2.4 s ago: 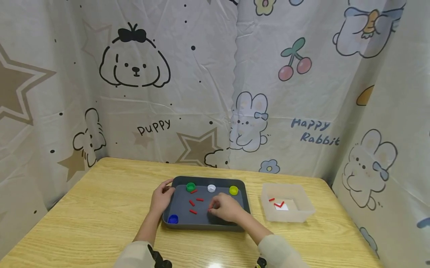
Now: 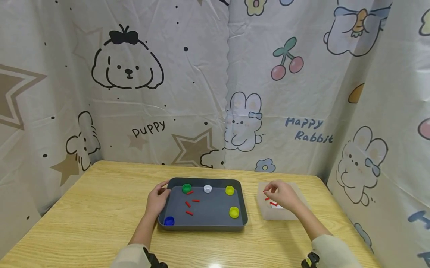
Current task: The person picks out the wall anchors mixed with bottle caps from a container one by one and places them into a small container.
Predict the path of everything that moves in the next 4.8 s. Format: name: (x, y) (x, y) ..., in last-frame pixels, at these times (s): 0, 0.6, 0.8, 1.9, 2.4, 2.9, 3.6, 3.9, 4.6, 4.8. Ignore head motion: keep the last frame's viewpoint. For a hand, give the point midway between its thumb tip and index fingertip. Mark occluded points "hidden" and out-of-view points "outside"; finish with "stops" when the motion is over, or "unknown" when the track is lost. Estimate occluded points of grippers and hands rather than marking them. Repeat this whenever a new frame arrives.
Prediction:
red wall anchor: (266, 191) (278, 192) (282, 192) (280, 203) stops
right hand: (263, 191) (275, 192) (279, 193) (285, 191) (281, 189) (271, 186) (254, 183) (249, 183) (232, 186) (226, 187)

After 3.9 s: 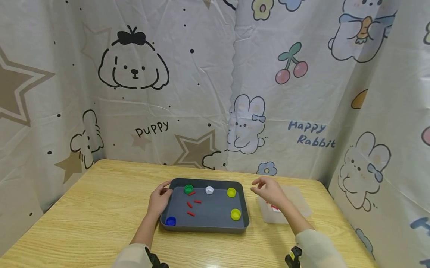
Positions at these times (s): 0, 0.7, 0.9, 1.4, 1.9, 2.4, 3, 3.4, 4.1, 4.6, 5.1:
red wall anchor: (198, 202) (198, 202) (198, 202) (198, 202) (198, 202) (196, 202) (198, 201) (201, 199) (211, 194) (221, 192) (234, 189)
right hand: (251, 185) (235, 188) (228, 189) (213, 195) (200, 200) (197, 201) (198, 201) (202, 199) (211, 196) (220, 194) (233, 190)

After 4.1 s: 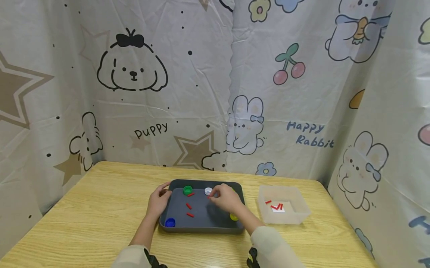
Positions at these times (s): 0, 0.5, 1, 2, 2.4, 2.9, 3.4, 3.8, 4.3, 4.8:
red wall anchor: (210, 195) (220, 193) (233, 190) (256, 186) (266, 187) (280, 189) (289, 192) stops
right hand: (210, 197) (219, 194) (232, 190) (255, 186) (264, 186) (278, 189) (287, 192) stops

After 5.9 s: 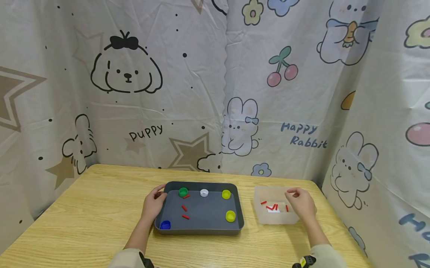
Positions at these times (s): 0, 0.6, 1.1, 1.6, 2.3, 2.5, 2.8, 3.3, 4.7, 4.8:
right hand: (285, 191) (279, 184) (261, 178) (245, 179) (227, 184) (222, 187) (213, 193) (198, 205) (185, 216) (185, 216)

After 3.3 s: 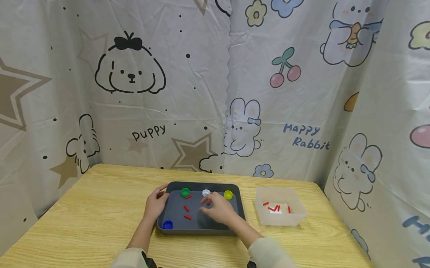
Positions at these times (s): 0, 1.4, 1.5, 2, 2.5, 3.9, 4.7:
red wall anchor: (187, 217) (186, 217) (186, 217) (187, 215) (191, 210) (211, 199) (229, 195)
right hand: (201, 205) (187, 216) (187, 217) (188, 214) (191, 209) (211, 199) (227, 195)

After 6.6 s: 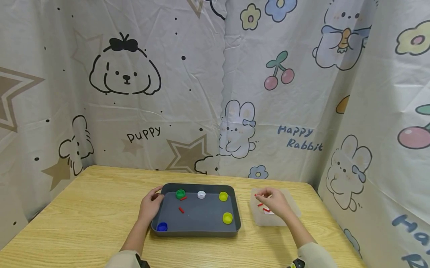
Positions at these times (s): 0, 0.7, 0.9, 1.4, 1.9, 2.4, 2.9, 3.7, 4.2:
red wall anchor: (257, 195) (272, 196) (275, 195) (281, 194) (283, 192) (284, 192) (277, 204) stops
right hand: (255, 195) (269, 195) (272, 195) (279, 194) (282, 193) (282, 193) (282, 193) (273, 187) (264, 183)

